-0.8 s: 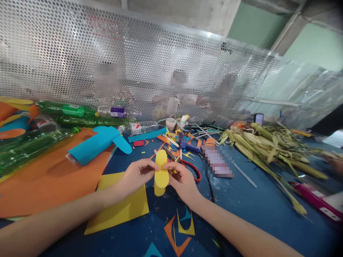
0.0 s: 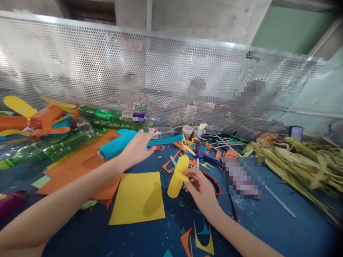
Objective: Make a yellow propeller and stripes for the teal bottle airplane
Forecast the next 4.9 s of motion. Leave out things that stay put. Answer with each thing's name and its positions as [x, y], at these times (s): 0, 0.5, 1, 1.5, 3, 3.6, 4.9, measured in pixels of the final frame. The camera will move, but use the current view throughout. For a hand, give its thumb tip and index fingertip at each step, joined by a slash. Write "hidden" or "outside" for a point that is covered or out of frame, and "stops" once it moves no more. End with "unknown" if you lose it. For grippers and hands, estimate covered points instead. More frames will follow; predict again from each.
yellow paper propeller-shaped piece: [179, 176] [177, 178] [177, 179] [186, 172] [172, 217] stops
teal bottle airplane: [117, 146] [121, 149] [133, 155] [145, 165] [149, 176] [151, 173] [151, 172]
dark blue glue gun: [206, 156] [206, 156] [206, 156] [206, 156] [206, 156] [206, 156] [206, 144]
left hand: [156, 147]/[157, 138] [131, 139]/[126, 133] [124, 149]/[143, 143] [143, 172]/[154, 159] [158, 188]/[163, 167] [163, 184]/[163, 163] [160, 188]/[161, 164]
right hand: [185, 180]/[184, 176] [184, 182]/[182, 178] [184, 182]/[182, 178] [192, 169]/[193, 168] [182, 184]/[178, 175] [183, 178]/[182, 172] [208, 150]/[209, 146]

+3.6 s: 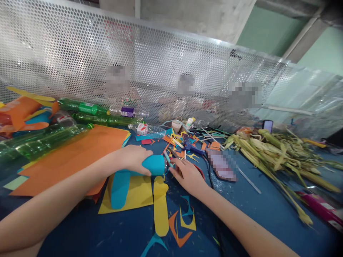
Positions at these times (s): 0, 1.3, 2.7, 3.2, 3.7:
dark blue glue gun: [193, 149] [192, 137] [197, 137] [199, 136] [202, 134]
left hand: [152, 175]/[153, 156] [149, 179]/[151, 157] [182, 148]/[181, 144] [182, 151]/[182, 148] [178, 146]/[178, 145]
right hand: [171, 168]/[171, 163] [194, 143]/[196, 138] [191, 143]/[193, 142] unknown

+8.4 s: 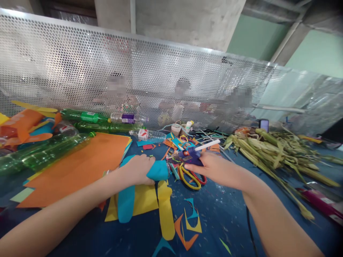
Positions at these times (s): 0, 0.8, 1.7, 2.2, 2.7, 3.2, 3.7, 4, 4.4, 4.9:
yellow paper propeller-shaped piece: [166, 207] [166, 207] [166, 207] [166, 206] [176, 157] [164, 174] stops
dark blue glue gun: [189, 158] [190, 152] [197, 162] stops
right hand: [186, 164]/[190, 167] [196, 160]/[192, 151] [175, 165]/[177, 166] [170, 204]/[168, 192] [181, 155]/[179, 152] [167, 167]/[166, 167] [166, 169]/[166, 168] [165, 168]/[165, 168] [164, 169]/[165, 168] [161, 166]/[163, 163]

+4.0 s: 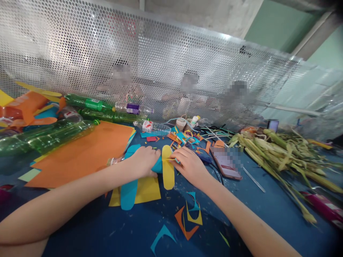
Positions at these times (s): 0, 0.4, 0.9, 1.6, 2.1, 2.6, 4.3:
left hand: [157, 176]/[159, 156] [156, 176]/[159, 155] [156, 176]/[159, 155] [157, 175]/[159, 155] [156, 176]/[160, 155] [156, 175]/[159, 155] [161, 171]/[164, 149]
right hand: [170, 161]/[170, 161] [169, 161]/[170, 161] [166, 159]/[167, 156] [173, 155]/[172, 155] [173, 162]/[171, 160] [168, 161]/[167, 158] [182, 146]/[179, 149]

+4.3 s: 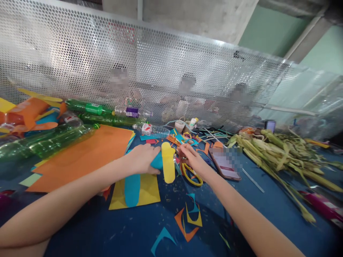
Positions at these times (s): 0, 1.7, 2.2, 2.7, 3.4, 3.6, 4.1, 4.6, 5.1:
yellow paper propeller-shaped piece: [168, 161] [172, 135] [169, 146] [169, 142] stops
teal bottle airplane: [146, 161] [152, 136] [151, 144] stops
yellow paper sheet: [141, 190] [141, 190] [141, 190] [132, 189] [168, 148] [166, 164] [162, 178] [157, 175] [160, 176]
left hand: [160, 173]/[163, 151] [140, 133]/[143, 137] [139, 145]/[144, 137] [138, 142]/[139, 135] [163, 149]/[165, 139] [158, 155]/[160, 155] [149, 199]/[155, 185] [147, 190]/[149, 185] [146, 185]/[150, 177]
right hand: [180, 148]/[178, 151] [196, 141]/[194, 145] [158, 199]/[155, 184] [161, 195]/[158, 198] [190, 146]/[187, 145] [185, 154]/[184, 154] [169, 200]/[168, 189] [169, 194]/[170, 191] [172, 187]/[173, 182]

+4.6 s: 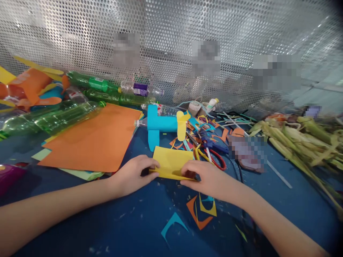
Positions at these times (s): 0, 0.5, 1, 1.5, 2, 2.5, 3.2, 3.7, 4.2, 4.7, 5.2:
left hand: [157, 174]/[159, 170] [156, 169]/[161, 161] [156, 172]/[160, 162] [155, 172]/[160, 164] [156, 171]/[161, 163] [155, 172]/[161, 165] [156, 175]/[171, 180] stops
right hand: [182, 181]/[183, 178] [185, 174]/[186, 168] [184, 177]/[188, 171] [184, 176]/[188, 171] [184, 178]/[189, 173] [185, 179]/[189, 174] [185, 178]/[188, 178] [182, 181]/[179, 176] [177, 189]/[173, 185] [190, 186]/[193, 195] [193, 191]/[199, 199]

